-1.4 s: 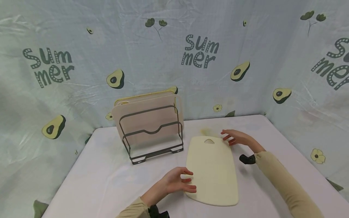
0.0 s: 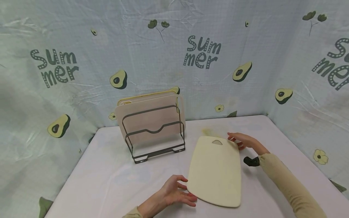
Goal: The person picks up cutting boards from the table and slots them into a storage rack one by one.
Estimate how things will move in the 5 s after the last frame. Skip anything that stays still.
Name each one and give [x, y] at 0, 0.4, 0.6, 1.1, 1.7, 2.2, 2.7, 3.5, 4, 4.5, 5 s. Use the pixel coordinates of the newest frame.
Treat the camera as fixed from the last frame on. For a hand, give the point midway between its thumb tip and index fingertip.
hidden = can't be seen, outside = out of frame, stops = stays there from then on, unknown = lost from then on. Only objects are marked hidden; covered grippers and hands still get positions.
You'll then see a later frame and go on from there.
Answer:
cream cutting board: [216, 169] [217, 167] [217, 162] [217, 157] [213, 149] [205, 142] [196, 136] [173, 114] [156, 99] [146, 99] [148, 109]
left hand: [185, 185] [186, 182] [185, 178] [182, 171] [179, 158] [168, 151] [155, 140] [127, 115] [105, 97] [98, 96] [103, 105]
right hand: [226, 137] [229, 135] [231, 132] [235, 127] [239, 125] [236, 127] [230, 129] [212, 113] [199, 99] [188, 101] [188, 109]

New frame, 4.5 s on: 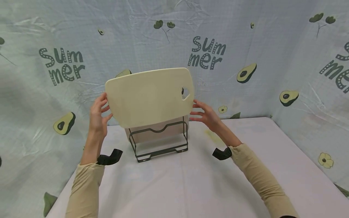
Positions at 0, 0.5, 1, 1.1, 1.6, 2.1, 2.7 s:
cream cutting board: [151, 98] [152, 109] [154, 116] [154, 117] [156, 122] [156, 127] [157, 128]
left hand: [104, 95] [108, 103] [113, 115] [113, 116] [117, 119] [120, 125] [119, 128]
right hand: [192, 101] [191, 110] [190, 118] [190, 119] [190, 125] [189, 129] [189, 131]

